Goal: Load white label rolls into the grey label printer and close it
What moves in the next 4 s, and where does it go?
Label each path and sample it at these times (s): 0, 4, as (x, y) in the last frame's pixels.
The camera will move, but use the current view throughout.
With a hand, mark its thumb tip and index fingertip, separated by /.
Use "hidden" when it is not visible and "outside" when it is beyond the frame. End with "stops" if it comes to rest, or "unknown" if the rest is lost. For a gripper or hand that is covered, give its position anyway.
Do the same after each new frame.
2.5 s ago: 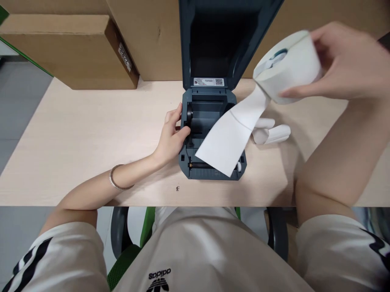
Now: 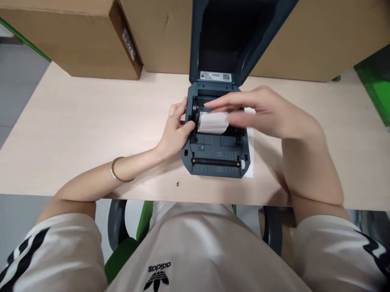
small white paper roll: (214, 122) (269, 121)
right hand: (217, 115)/(201, 113) (333, 6)/outside

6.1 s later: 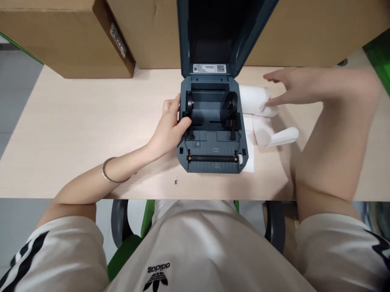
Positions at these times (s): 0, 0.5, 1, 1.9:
large white label roll: (253, 99) (252, 96) (236, 100) (208, 108)
right hand: (260, 103)/(261, 82) (245, 112)/(240, 98) unknown

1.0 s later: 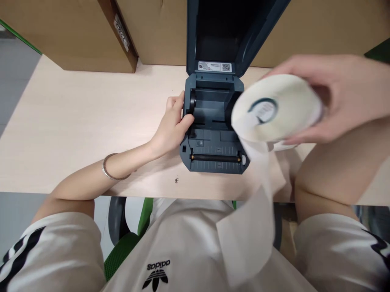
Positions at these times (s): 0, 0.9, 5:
large white label roll: (240, 100) (212, 107) hidden
grey label printer with hinged lid: (216, 119) (216, 120) (226, 116)
left hand: (195, 112)/(195, 95) (192, 113)/(195, 94) (191, 86)/(210, 89)

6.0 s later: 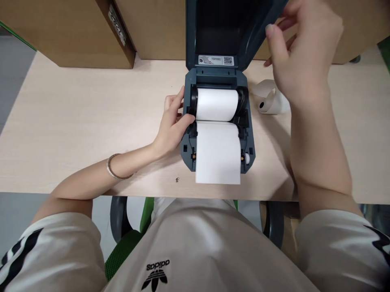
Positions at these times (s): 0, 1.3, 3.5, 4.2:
large white label roll: (217, 105) (277, 90) (259, 109) hidden
small white paper roll: (270, 104) hidden (267, 74) (233, 108)
right hand: (270, 31)/(269, 25) (258, 111)/(266, 84) (253, 99)/(248, 49) (240, 111)/(220, 81)

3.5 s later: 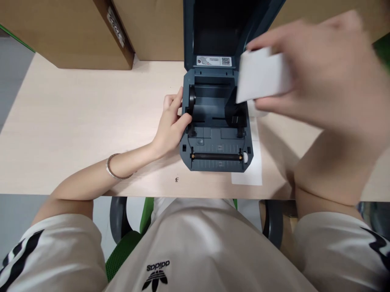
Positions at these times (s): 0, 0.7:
small white paper roll: (264, 75) (233, 108)
right hand: (251, 100)/(246, 50) (238, 111)/(218, 82)

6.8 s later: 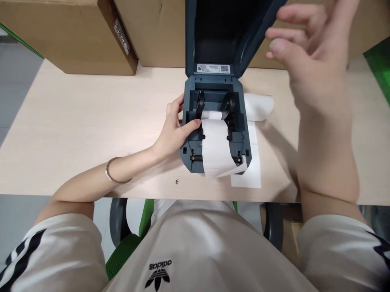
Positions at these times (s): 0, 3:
left hand: (196, 123)/(189, 93) (195, 114)/(196, 97)
right hand: (271, 35)/outside (249, 126)/(244, 80)

